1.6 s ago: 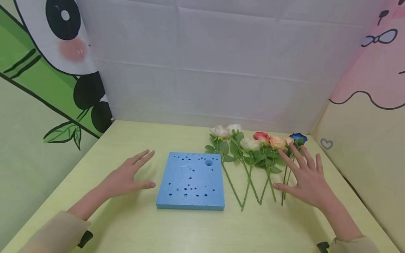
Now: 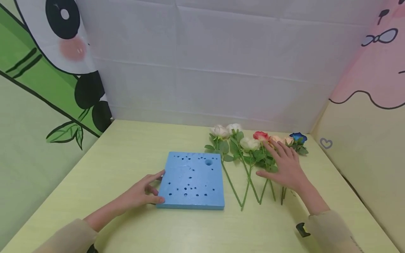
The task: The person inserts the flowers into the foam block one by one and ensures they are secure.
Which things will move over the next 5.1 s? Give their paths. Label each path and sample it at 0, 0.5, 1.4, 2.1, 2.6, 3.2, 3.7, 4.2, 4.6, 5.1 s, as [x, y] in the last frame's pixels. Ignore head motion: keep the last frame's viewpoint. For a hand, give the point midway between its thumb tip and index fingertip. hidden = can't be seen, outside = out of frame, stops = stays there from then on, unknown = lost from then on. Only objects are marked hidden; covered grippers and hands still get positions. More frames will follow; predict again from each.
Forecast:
pale pink rose: [221, 155] [221, 155] [221, 155] [221, 155] [221, 155] [222, 155] [221, 155] [220, 152] [219, 141] [212, 130]
right hand: [254, 156] [240, 159] [223, 171] [221, 177] [221, 177] [221, 175] [222, 175] [221, 171] [219, 160] [209, 157]

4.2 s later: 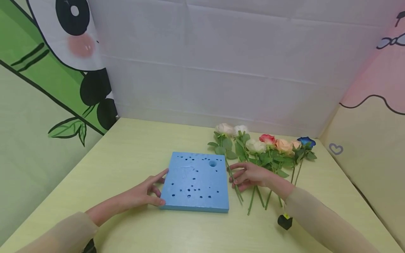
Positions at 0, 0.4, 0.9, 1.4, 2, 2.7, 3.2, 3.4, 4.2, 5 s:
pale pink rose: [225, 154] [224, 142] [218, 131] [203, 110] [197, 100] [190, 102] [186, 103] [186, 104] [187, 105] [184, 106]
right hand: [226, 174] [224, 163] [214, 159] [196, 143] [184, 135] [177, 135] [175, 138] [175, 138] [175, 140] [175, 143]

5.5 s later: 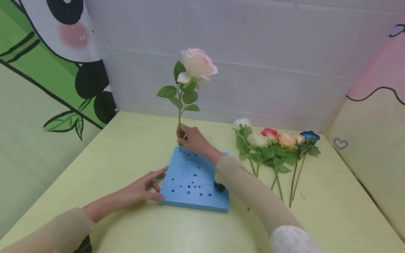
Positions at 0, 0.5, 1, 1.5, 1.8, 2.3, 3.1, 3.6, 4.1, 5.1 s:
pale pink rose: [181, 100] [183, 101] [186, 101] [181, 99] [180, 98] [190, 100] [178, 100] [178, 99] [179, 98] [181, 98]
right hand: [174, 139] [173, 139] [174, 140] [172, 140] [171, 138] [173, 126] [171, 132] stops

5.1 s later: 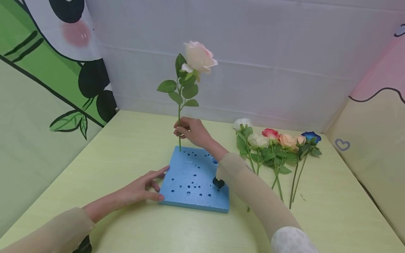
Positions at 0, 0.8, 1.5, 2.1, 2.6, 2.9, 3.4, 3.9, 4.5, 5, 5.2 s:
pale pink rose: [180, 97] [184, 97] [185, 101] stops
right hand: [171, 129] [174, 130] [176, 134] stops

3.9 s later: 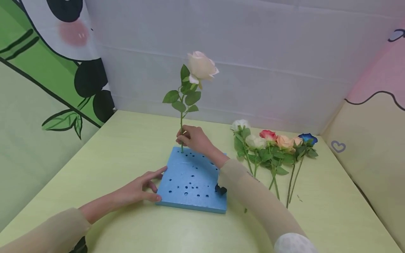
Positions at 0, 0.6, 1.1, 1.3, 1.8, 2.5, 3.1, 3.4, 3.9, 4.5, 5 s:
right hand: [173, 138] [173, 137] [173, 137] [172, 137] [176, 132] [189, 130] [204, 131] [211, 134] [225, 140] [242, 152] [250, 162]

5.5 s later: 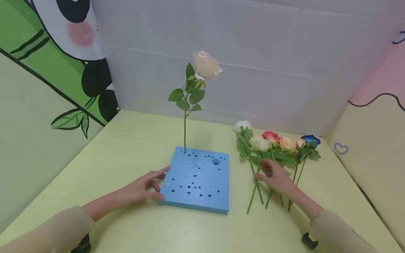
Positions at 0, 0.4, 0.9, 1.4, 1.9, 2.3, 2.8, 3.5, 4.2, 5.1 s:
cream rose: [258, 171] [257, 171] [257, 171] [257, 169] [257, 168] [256, 165] [258, 152] [252, 132] [244, 122] [234, 119]
right hand: [251, 167] [249, 171] [248, 170] [248, 169] [248, 167] [250, 165] [253, 157] [246, 139] [236, 130] [223, 128]

